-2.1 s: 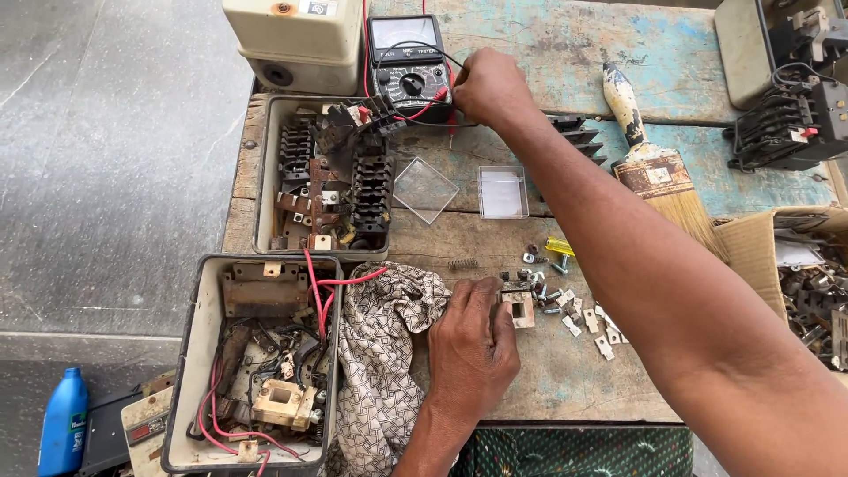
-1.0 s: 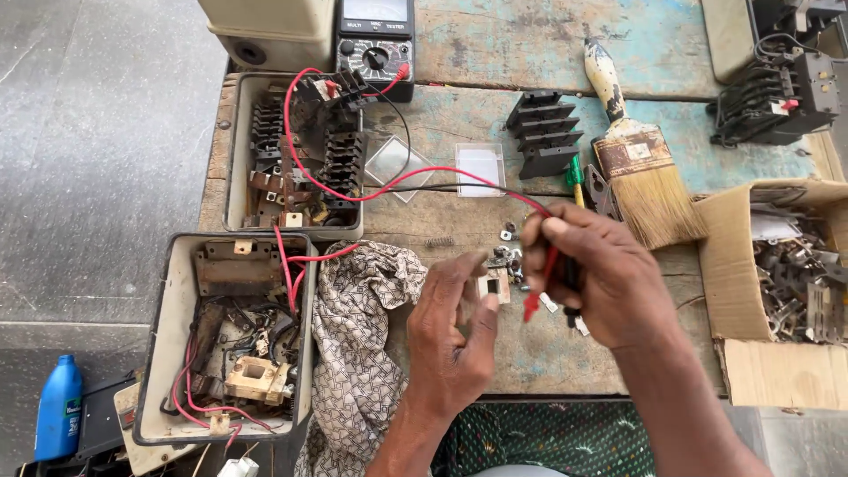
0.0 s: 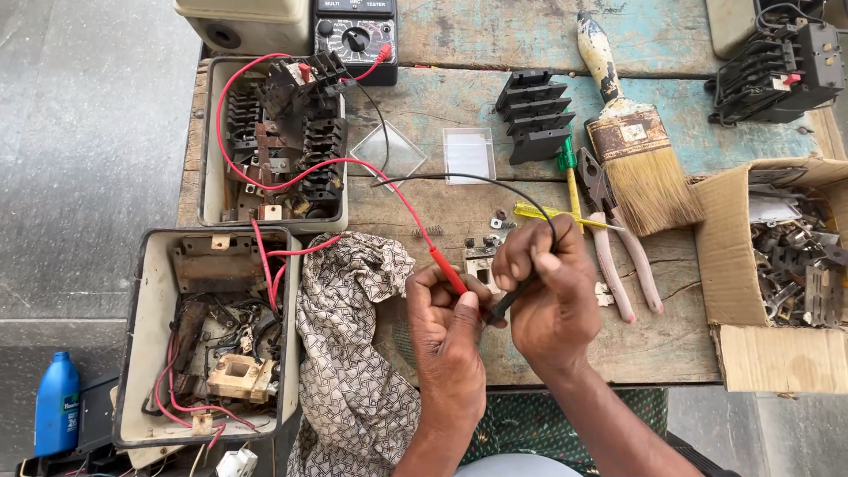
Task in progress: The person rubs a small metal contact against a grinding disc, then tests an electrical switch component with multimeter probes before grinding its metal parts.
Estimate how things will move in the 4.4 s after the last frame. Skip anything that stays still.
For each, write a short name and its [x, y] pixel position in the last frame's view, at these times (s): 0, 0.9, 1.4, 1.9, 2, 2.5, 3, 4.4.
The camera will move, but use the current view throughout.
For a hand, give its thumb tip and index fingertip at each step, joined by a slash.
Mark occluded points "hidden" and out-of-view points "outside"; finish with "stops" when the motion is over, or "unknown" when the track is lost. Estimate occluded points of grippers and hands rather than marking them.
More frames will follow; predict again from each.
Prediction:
red multimeter probe: [448, 272] [423, 266] [429, 267] [419, 220] [421, 220] [424, 219] [434, 220] [440, 220]
black multimeter probe: [514, 294] [514, 260] [519, 262] [542, 216] [540, 213] [541, 210] [540, 213] [534, 214]
left hand: [472, 294]/[458, 274] [441, 277]/[431, 258] [446, 276]/[438, 258] [439, 229]/[426, 222] [442, 229]/[429, 221] [443, 227]/[434, 219] [451, 229]/[444, 215] [454, 227]/[448, 218]
right hand: [545, 260]/[545, 255] [506, 251]/[527, 235] [515, 247]/[532, 233] [544, 200]/[573, 181] [539, 196]/[568, 180] [537, 195]/[564, 182] [531, 199]/[556, 184] [509, 213]/[545, 181]

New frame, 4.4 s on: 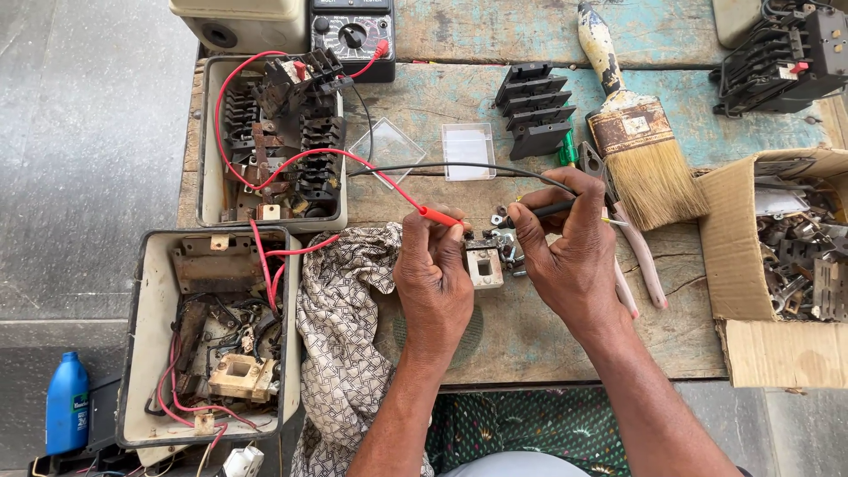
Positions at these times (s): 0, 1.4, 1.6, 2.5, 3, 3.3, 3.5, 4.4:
black multimeter probe: [541, 213] [553, 216] [553, 216] [543, 228] stops
right hand: [515, 212]/[552, 179] [535, 209]/[574, 180] [536, 209]/[575, 182] [514, 224]/[549, 202] [517, 227]/[552, 206] [517, 227]/[550, 207] [518, 227]/[549, 209] [516, 231]/[549, 215]

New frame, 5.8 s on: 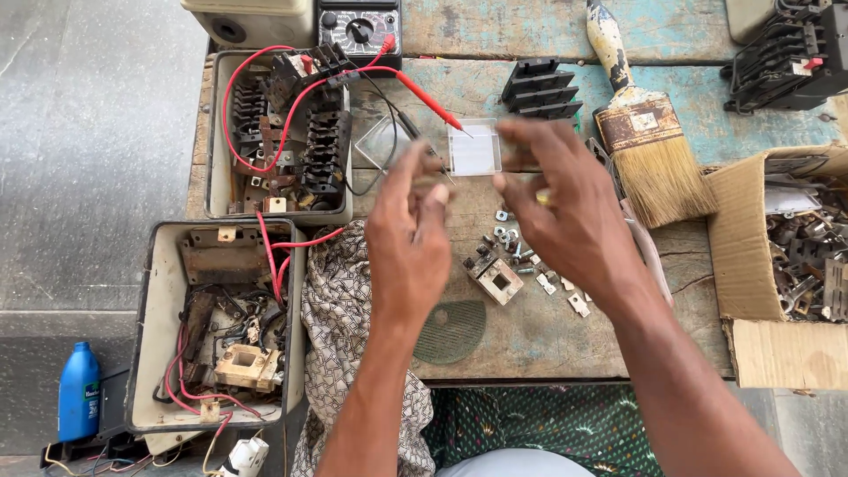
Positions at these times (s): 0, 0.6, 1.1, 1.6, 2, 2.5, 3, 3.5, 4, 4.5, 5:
cream square switch coil: [494, 276] [494, 266] [510, 269] [499, 269] [451, 273] [419, 280] [417, 299] [407, 272] [398, 283] [383, 282] [389, 274]
broken green grinding disc with yellow label: [450, 331] [450, 331] [450, 331] [450, 331] [450, 331] [457, 337] [529, 281] [464, 298] [499, 275] [471, 261] [473, 323]
left hand: [436, 197]/[426, 150] [478, 276]/[481, 239] [462, 267]/[496, 233] [464, 277]/[480, 235] [425, 281]/[435, 235] [387, 258]/[418, 222] [412, 256]/[437, 255] [419, 268]/[443, 247] [419, 274]/[432, 229] [397, 266]/[419, 241] [427, 293]/[440, 241]
right hand: [496, 183]/[508, 135] [484, 295]/[507, 249] [576, 301]/[577, 290] [596, 285]/[601, 264] [557, 294]/[560, 268] [468, 366]/[476, 305] [535, 295]/[544, 265] [462, 340]/[448, 282] [513, 290]/[519, 265] [473, 261]/[494, 204] [472, 311]/[477, 269]

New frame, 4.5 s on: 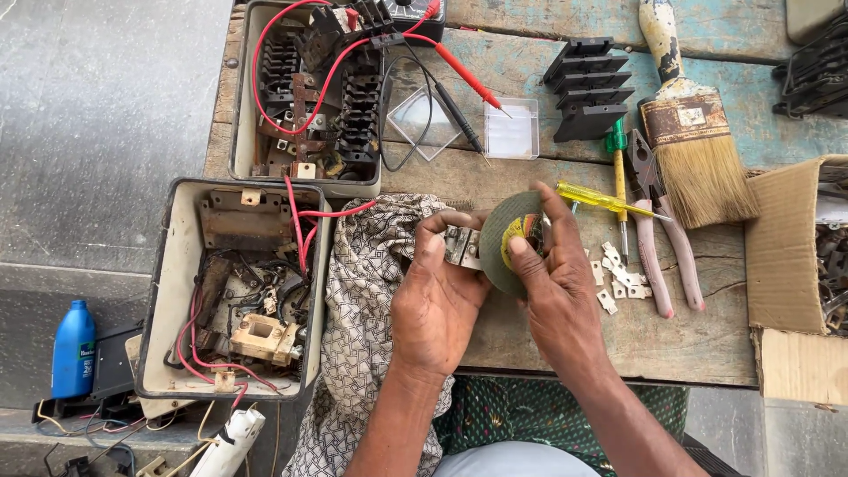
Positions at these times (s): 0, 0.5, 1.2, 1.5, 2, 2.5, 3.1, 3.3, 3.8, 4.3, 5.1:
cream square switch coil: [464, 246] [465, 246] [490, 260] [492, 260] [494, 261] [493, 262] [494, 262] [495, 261] [497, 262] [499, 263] [507, 262]
broken green grinding disc with yellow label: [514, 244] [506, 309] [516, 317] stops
left hand: [437, 242]/[460, 219] [466, 272]/[482, 220] [498, 275]/[507, 230] [499, 277]/[508, 230] [500, 277]/[510, 230] [500, 277]/[513, 231] [503, 277]/[515, 232] [503, 279]/[515, 231] [506, 279]/[516, 233] [510, 278]/[518, 232] [516, 280]/[525, 233]
right hand: [514, 244]/[537, 188] [504, 296]/[513, 254] [510, 268]/[510, 254] [519, 265]/[515, 254] [531, 256]/[516, 262] [523, 260]/[512, 261] [527, 258]/[514, 269] [526, 257]/[513, 268] [532, 256]/[514, 277] [532, 262]/[517, 276] [538, 259]/[519, 268]

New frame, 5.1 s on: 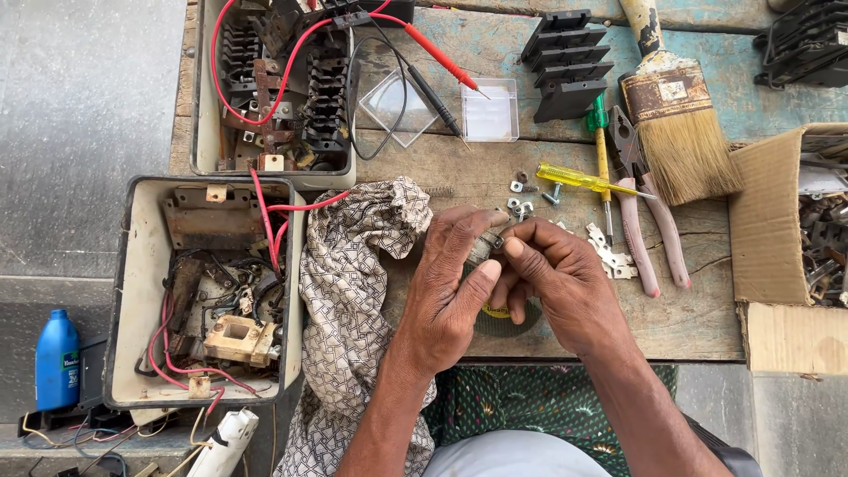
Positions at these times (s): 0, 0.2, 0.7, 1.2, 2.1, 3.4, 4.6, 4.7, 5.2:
cream square switch coil: [484, 248] [476, 242] [462, 240] [485, 241] stops
left hand: [493, 266]/[501, 216] [489, 262]/[493, 212] [485, 263]/[477, 209] [499, 273]/[486, 200] stops
right hand: [517, 242]/[498, 253] [527, 236]/[509, 242] [492, 264]/[479, 262] [510, 253]/[495, 263] [512, 246]/[498, 254] [518, 237]/[499, 261] [512, 249]/[502, 268] [511, 251]/[502, 262] [513, 253]/[509, 248]

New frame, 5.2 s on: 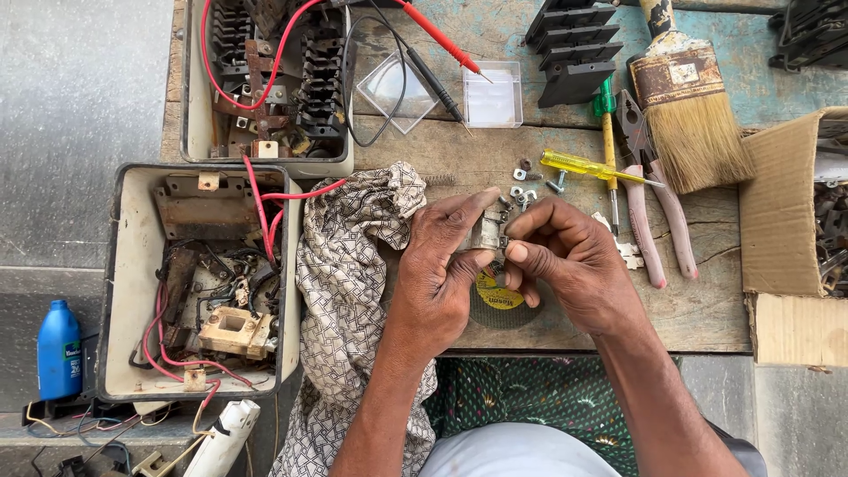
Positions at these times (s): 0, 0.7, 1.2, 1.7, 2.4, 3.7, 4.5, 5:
cream square switch coil: [488, 233] [445, 207] [417, 204] [417, 205] [415, 209] [389, 211] [376, 210] [388, 226]
broken green grinding disc with yellow label: [501, 291] [501, 291] [501, 291] [501, 291] [509, 273] [533, 314] [533, 305] [533, 305]
small dark terminal screw: [504, 242] hidden hidden [465, 246] stops
left hand: [492, 259]/[494, 194] [456, 232]/[440, 175] [425, 225]/[401, 172] [424, 224]/[404, 171] [413, 223]/[398, 171] [379, 219]/[374, 170] [362, 219]/[358, 170] [367, 225]/[381, 181]
right hand: [518, 246]/[514, 240] [504, 251]/[499, 239] [451, 272]/[447, 249] [581, 210]/[581, 193] [536, 249]/[533, 232] [543, 341]/[564, 311] [552, 305]/[555, 275] [604, 270]/[609, 256]

